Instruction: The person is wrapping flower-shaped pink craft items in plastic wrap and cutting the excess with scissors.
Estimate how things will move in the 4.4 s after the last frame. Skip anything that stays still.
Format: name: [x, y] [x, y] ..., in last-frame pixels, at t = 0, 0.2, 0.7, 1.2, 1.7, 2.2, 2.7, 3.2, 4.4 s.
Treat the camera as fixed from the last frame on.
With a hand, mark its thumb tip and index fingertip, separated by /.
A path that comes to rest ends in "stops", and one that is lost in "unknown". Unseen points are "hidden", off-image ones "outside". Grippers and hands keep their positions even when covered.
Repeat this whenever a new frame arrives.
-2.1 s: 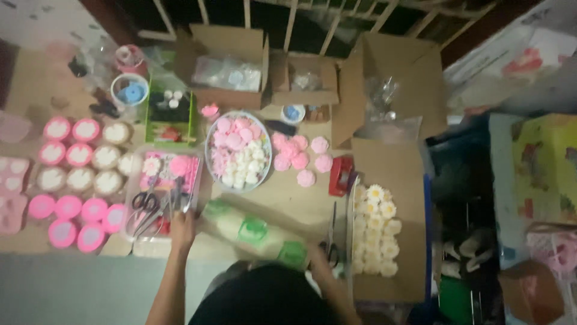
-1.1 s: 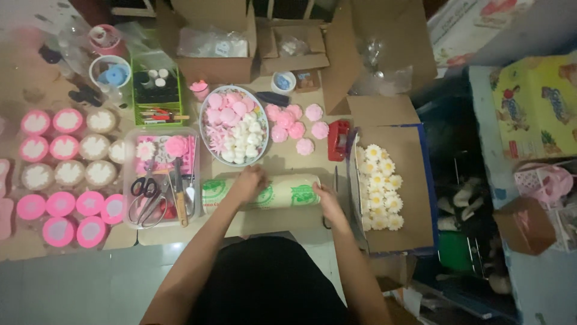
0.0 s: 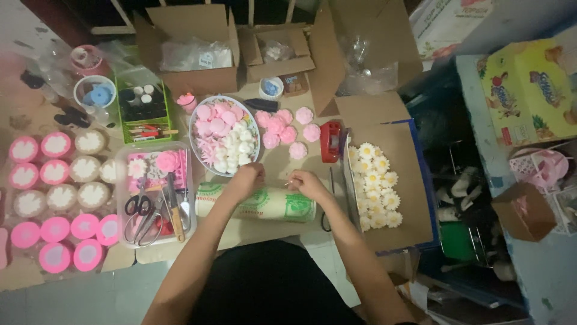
pink flower-shaped craft piece: [311, 133] [311, 133] [311, 133] [311, 133] [308, 125] [303, 150] [279, 169] [268, 183] [275, 182]
left hand: [261, 179]/[261, 175] [255, 181]/[257, 178] [257, 181]/[256, 178] [265, 177]/[267, 174] [261, 181]/[268, 174] [268, 171]/[268, 168] [274, 172]/[273, 168] [268, 169]/[270, 165] [273, 187]/[276, 181]
right hand: [291, 181]/[290, 182] [297, 186]/[295, 185] [316, 188]/[314, 191] [307, 203]/[296, 202] [307, 127]/[315, 119] [300, 140]/[298, 139] [282, 162]/[278, 155] [273, 168]/[261, 169] [276, 190]/[274, 184]

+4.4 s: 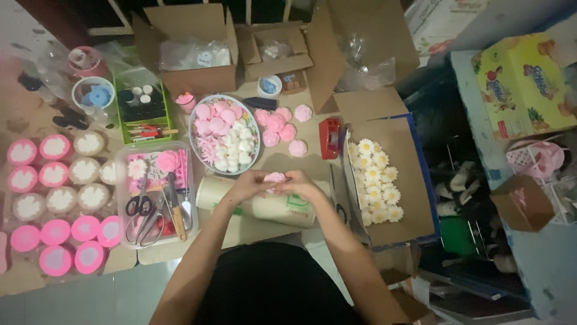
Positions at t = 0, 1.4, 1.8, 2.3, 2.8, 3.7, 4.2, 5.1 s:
pink flower-shaped craft piece: [275, 180] [281, 182] [277, 183] [279, 177] [275, 174] [276, 174] [287, 141] [305, 166]
large black-handled scissors: [337, 200] [321, 240] [302, 216] [316, 221] [315, 213] [279, 213] [331, 216] [341, 237]
left hand: [273, 185]/[276, 179] [272, 180]/[277, 181] [269, 182]/[273, 181] [271, 179]/[276, 175] [270, 175]/[276, 171] [271, 175]/[275, 169] [275, 136]/[279, 133] [282, 146]/[290, 147]
right hand: [276, 188]/[274, 183] [327, 249]/[315, 260] [311, 214]/[295, 226] [318, 244]/[336, 226] [324, 229]/[332, 212] [279, 226]/[290, 222] [323, 222]/[329, 228] [316, 168]/[316, 172]

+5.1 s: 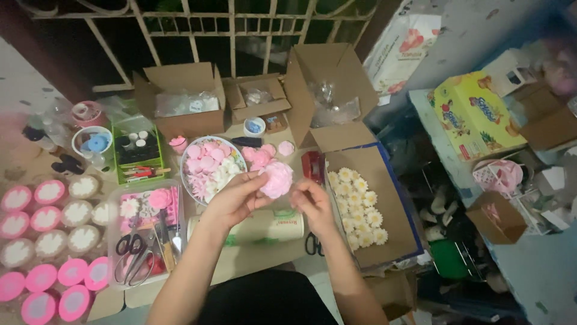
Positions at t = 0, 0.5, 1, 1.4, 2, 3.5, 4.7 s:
pink flower-shaped craft piece: [276, 180] [286, 189] [290, 201] [280, 210] [267, 175] [272, 186] [276, 181]
left hand: [263, 176]/[271, 177] [274, 183]/[286, 180] [278, 188]/[292, 190] [274, 192]/[291, 196] [262, 178]/[262, 163] [273, 196]/[267, 172] [269, 185]/[274, 166]
right hand: [296, 194]/[296, 198] [296, 194]/[292, 185] [295, 200]/[298, 186] [294, 201]/[285, 190] [297, 191]/[303, 181] [295, 184]/[300, 186] [288, 169]/[289, 169]

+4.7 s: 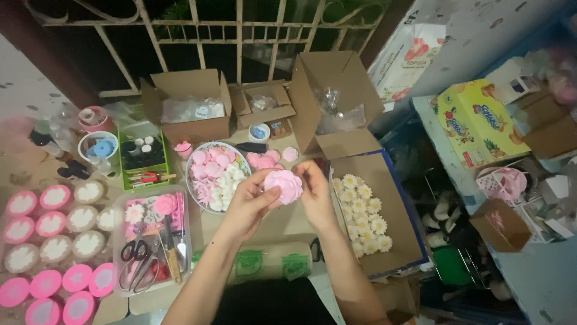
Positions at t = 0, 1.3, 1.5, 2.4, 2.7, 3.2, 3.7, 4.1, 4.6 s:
pink flower-shaped craft piece: [283, 187] [288, 188] [274, 188] [267, 194] [269, 196] [273, 199] [266, 205] [271, 212] [271, 206]
left hand: [277, 190]/[282, 172] [277, 183]/[273, 154] [238, 170]/[261, 162] [237, 198]/[249, 168] [240, 190]/[258, 172] [253, 176]/[246, 169] [228, 171]/[260, 197] [235, 166]/[270, 178] [248, 217]/[255, 173]
right hand: [296, 175]/[296, 174] [298, 199]/[300, 189] [286, 201]/[290, 193] [285, 198]/[291, 198] [297, 183]/[302, 185] [276, 184]/[277, 186] [286, 197]/[279, 185] [281, 245]/[288, 221] [278, 222]/[288, 201]

